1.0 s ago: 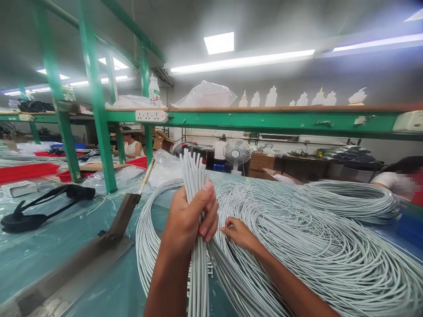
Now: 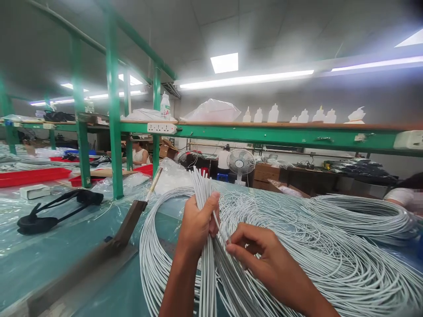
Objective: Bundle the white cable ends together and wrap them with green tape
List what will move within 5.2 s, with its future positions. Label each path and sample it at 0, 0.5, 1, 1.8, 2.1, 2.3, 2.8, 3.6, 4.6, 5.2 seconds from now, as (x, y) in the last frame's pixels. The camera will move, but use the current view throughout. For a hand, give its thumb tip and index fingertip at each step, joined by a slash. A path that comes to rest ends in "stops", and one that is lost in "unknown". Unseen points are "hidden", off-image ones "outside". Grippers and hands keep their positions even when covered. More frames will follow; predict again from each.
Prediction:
bundle of white cables: (208, 231) (211, 233) (212, 234) (213, 242) (199, 239) (205, 238) (207, 236) (224, 233) (230, 232) (234, 235)
single white cable: (224, 244) (225, 224) hidden hidden hidden hidden hidden hidden hidden hidden
single white cable: hidden hidden hidden hidden hidden hidden hidden (250, 238) (266, 244) (250, 244)
left hand: (221, 192)/(215, 215) (230, 198)/(226, 212) (230, 199)/(224, 206) (232, 202)/(230, 217) (220, 199)/(209, 225) (224, 199)/(215, 222) (226, 199)/(216, 224) (241, 200)/(232, 225) (243, 202)/(240, 217) (249, 204)/(245, 216)
right hand: (227, 245)/(233, 254) (220, 191)/(227, 200) (218, 247)/(214, 240) (218, 255)/(212, 258) (229, 223)/(228, 233) unknown

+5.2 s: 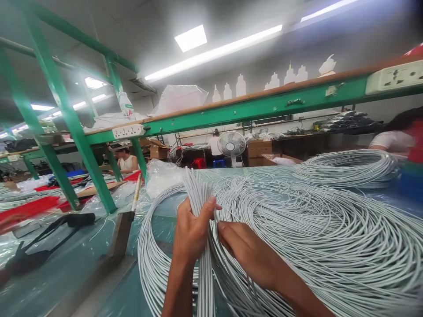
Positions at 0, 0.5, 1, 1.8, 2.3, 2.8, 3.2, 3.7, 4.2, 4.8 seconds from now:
bundle of white cables: (204, 233) (197, 235) (196, 237) (187, 238) (186, 238) (186, 239) (193, 235) (189, 235) (186, 234) (183, 239)
single white cable: hidden hidden hidden hidden hidden hidden (221, 215) (213, 252) (215, 241) (218, 195)
left hand: (215, 197)/(217, 209) (203, 194)/(205, 204) (202, 194)/(205, 207) (199, 197)/(202, 208) (197, 195)/(203, 204) (197, 194)/(197, 213) (200, 192)/(196, 209) (179, 189)/(192, 202) (160, 201)/(193, 202) (188, 192)/(195, 190)
right hand: (219, 225)/(232, 251) (215, 236)/(212, 237) (216, 232)/(223, 236) (244, 180)/(236, 182) unknown

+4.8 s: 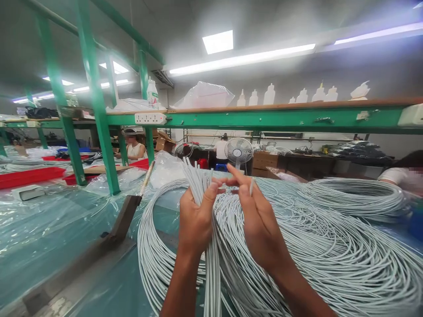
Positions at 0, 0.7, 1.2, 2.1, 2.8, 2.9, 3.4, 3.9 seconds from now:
single white cable: (251, 192) (208, 174) hidden hidden hidden hidden hidden hidden
single white cable: hidden hidden hidden (253, 208) (228, 207) (226, 206) (232, 238) (236, 245)
left hand: (218, 183)/(222, 183) (213, 183)/(216, 184) (214, 184)/(216, 198) (218, 184)/(216, 196) (222, 183)/(222, 196) (224, 186)/(221, 197) (219, 184)/(217, 194) (219, 184)/(217, 194)
right hand: (243, 187)/(227, 171) (202, 169)/(190, 160) (230, 225)/(235, 225) (250, 203)/(241, 209) (228, 211)/(229, 233) (225, 208)/(228, 230) (236, 254)/(237, 267) (238, 258)/(239, 271)

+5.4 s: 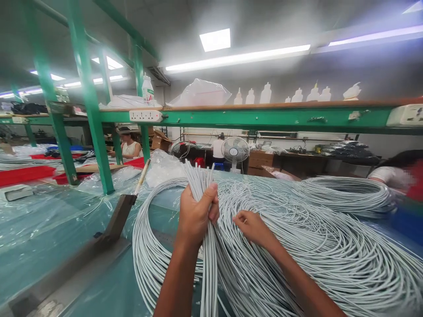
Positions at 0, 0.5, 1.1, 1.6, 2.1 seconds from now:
left hand: (216, 182)/(212, 196) (216, 181)/(211, 195) (218, 182)/(212, 196) (219, 182)/(213, 193) (233, 193)/(226, 193)
right hand: (233, 216)/(237, 225) (227, 218)/(232, 221) (231, 204)/(228, 210) (240, 202)/(231, 224) (233, 205)/(227, 229)

